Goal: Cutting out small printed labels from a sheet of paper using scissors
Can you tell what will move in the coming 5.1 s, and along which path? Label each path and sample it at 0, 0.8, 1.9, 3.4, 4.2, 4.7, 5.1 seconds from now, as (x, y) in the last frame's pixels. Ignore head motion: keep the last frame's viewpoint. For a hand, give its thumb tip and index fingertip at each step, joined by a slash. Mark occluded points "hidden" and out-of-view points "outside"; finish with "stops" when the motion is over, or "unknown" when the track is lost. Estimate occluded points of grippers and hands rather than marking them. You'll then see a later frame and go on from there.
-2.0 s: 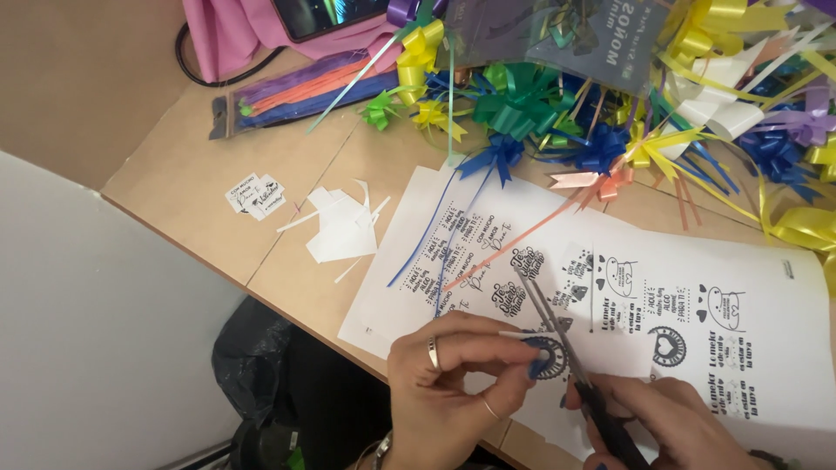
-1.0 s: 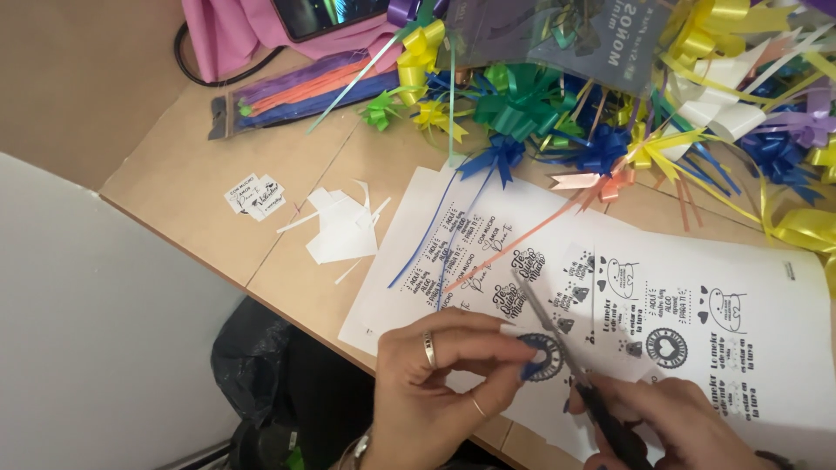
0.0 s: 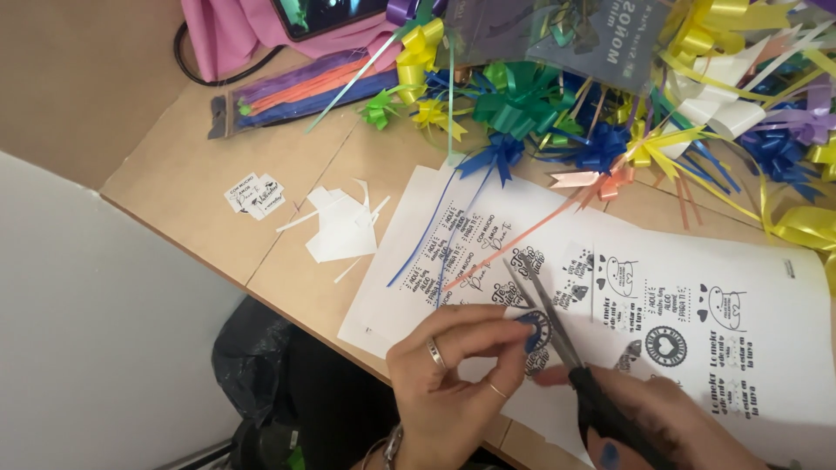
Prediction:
black-handled scissors: (575, 366) (589, 371) (578, 378) (591, 375) (583, 381) stops
round black-and-white heart label: (530, 332) (558, 356) (544, 364) (559, 363) (547, 373) (554, 377) (554, 381)
left hand: (523, 342)/(523, 327) (550, 365)/(545, 346) (531, 373)/(535, 355) (541, 374)/(540, 360) (526, 384)/(531, 367) (535, 392)/(539, 367) (537, 395)/(544, 373)
right hand: (581, 434)/(532, 374) (583, 445)/(558, 394) (579, 463)/(567, 415) (583, 446)/(572, 399) (581, 468)/(573, 419) (585, 469)/(572, 417) outside/(567, 411)

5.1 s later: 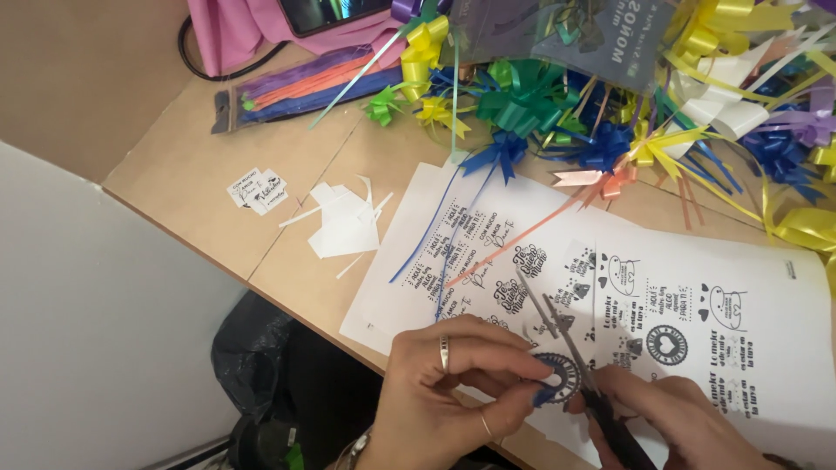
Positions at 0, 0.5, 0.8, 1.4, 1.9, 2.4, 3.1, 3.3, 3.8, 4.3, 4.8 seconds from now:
round black-and-white heart label: (556, 376) (542, 372) (540, 372) (535, 373) (550, 356) (558, 366) (548, 366) (545, 367) (548, 360) (559, 366) (556, 374)
left hand: (540, 390)/(547, 368) (522, 380)/(536, 367) (519, 381)/(533, 365) (515, 379)/(529, 367) (547, 370)/(534, 355) (551, 380)/(547, 360) (534, 382)/(540, 365) (530, 382)/(537, 365) (542, 377)/(536, 356) (544, 379)/(547, 367) (537, 384)/(551, 375)
right hand: outside/(567, 408) outside/(568, 416) outside/(569, 419) outside/(568, 418) (580, 449)/(573, 403) (580, 454)/(571, 402) (581, 466)/(572, 417) (581, 467)/(571, 417) (580, 450)/(576, 410) (585, 443)/(577, 402) (583, 465)/(574, 413)

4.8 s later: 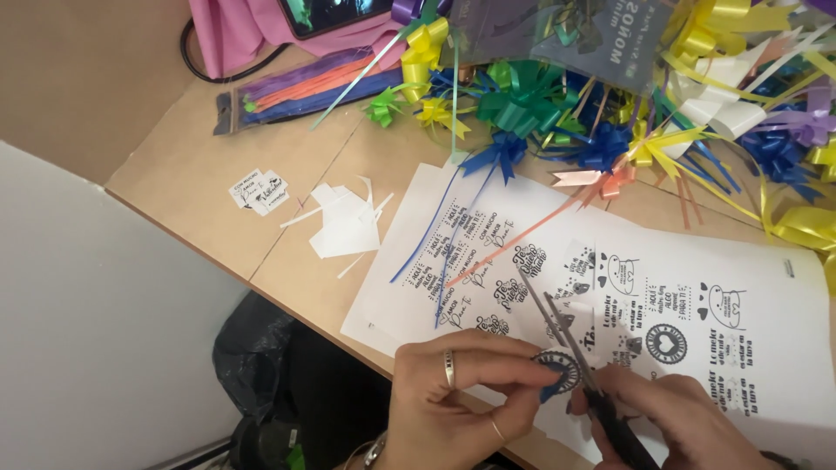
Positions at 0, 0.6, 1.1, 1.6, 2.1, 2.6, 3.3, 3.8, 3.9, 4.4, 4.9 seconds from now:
round black-and-white heart label: (556, 372) (544, 369) (533, 368) (545, 364) (546, 372) (544, 375) (538, 369) (530, 367) stops
left hand: (538, 382)/(552, 373) (523, 378)/(543, 370) (516, 378)/(536, 371) (542, 380)/(539, 362) (538, 382)/(545, 374) (535, 390)/(543, 377) (522, 382)/(539, 375) (513, 377)/(534, 373) (512, 377)/(534, 372) (505, 377)/(529, 370) (502, 378)/(528, 372)
right hand: (584, 464)/(575, 412) outside/(573, 414) outside/(569, 412) (587, 454)/(574, 403) outside/(572, 412) outside/(573, 416) outside/(576, 426) outside/(573, 426) outside/(573, 425) outside/(571, 418) outside/(572, 421)

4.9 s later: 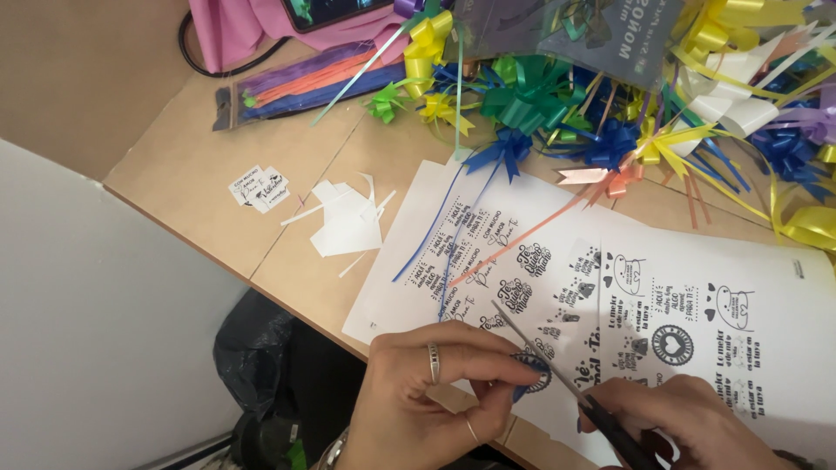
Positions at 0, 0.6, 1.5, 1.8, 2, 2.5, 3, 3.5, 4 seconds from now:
black-handled scissors: (581, 397) (597, 344) (598, 309) (596, 310) (599, 308) (604, 303) (620, 289) (617, 290) (613, 291)
round black-and-white heart label: (532, 372) (524, 355) (238, 192) stops
white paper offcut: hidden (537, 352) (537, 352) (537, 352) (537, 352) (548, 342) (339, 236) (350, 215) (348, 211)
left hand: (508, 381)/(535, 376) (508, 367)/(522, 351) (219, 207)/(218, 186) (216, 197)/(213, 181) (239, 213)/(225, 186) (548, 363)/(537, 336) (342, 254)/(335, 244) (337, 239)/(304, 201) (333, 237)/(310, 205)
right hand: outside/(576, 422) (588, 426)/(576, 381) (589, 357)/(576, 348) (588, 360)/(575, 347) (593, 355)/(576, 346) (597, 351)/(579, 342) (612, 333)/(588, 325) (604, 334)/(584, 329) (602, 337)/(583, 330)

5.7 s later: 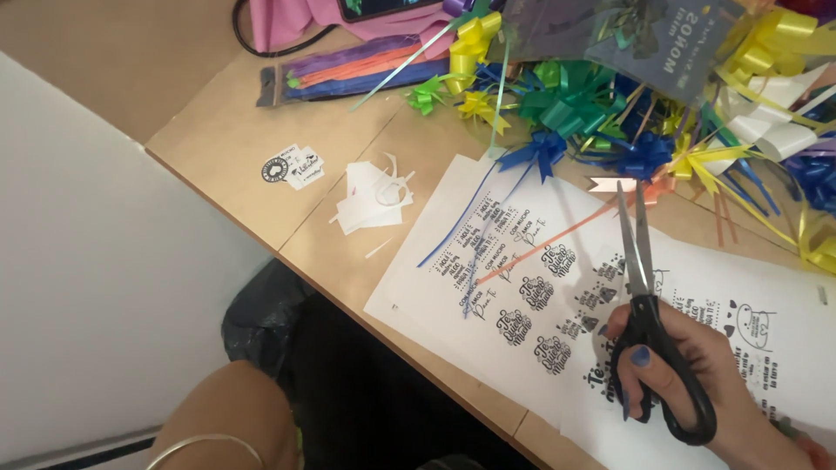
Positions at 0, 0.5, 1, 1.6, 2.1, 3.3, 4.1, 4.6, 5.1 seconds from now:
black-handled scissors: (641, 298) (644, 298) outside (797, 222) (766, 390) (687, 387) (670, 412) (607, 454) (575, 412)
white sheet of printed labels: (739, 345) (739, 345) (739, 345) (739, 345) (739, 345) (741, 350) (763, 350) (763, 283) (620, 160)
right hand: (629, 345)/(608, 335) (631, 347)/(609, 336) (785, 312)/(746, 284) (748, 261)/(722, 253) (697, 419)/(690, 384) (645, 417)/(646, 378) (637, 444)/(635, 388) (612, 456)/outside (573, 402)/(551, 451)

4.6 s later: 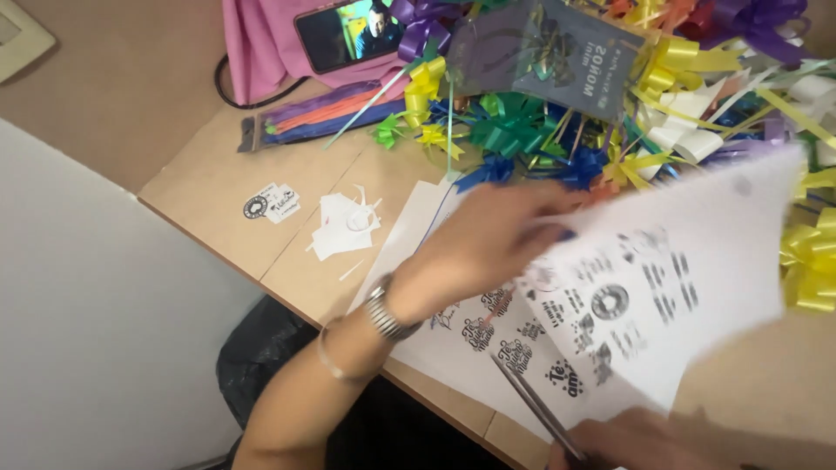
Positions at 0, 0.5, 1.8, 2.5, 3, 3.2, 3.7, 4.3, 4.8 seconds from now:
black-handled scissors: (570, 448) (546, 414) (559, 382) (563, 385) (568, 388) (571, 391) (575, 398) (573, 393) (570, 386)
white sheet of printed labels: (660, 268) (491, 166) (483, 182) (487, 186) (497, 187) (509, 188) (516, 193) (509, 195) (506, 190)
left hand: (565, 230)/(587, 214) (429, 249)/(404, 213) (479, 317)/(451, 273) (490, 322)/(456, 279) (495, 328)/(461, 281) (501, 331)/(463, 286) (505, 340)/(465, 294) (503, 339)/(461, 296) (501, 333)/(461, 288)
right hand: (573, 449)/outside (542, 404)/(525, 455) (541, 451)/(534, 408) (541, 448)/(539, 411) (551, 449)/(548, 414) (548, 452)/(555, 424) (547, 454)/(557, 431) (550, 455)/(557, 426) (557, 446)/(559, 427)

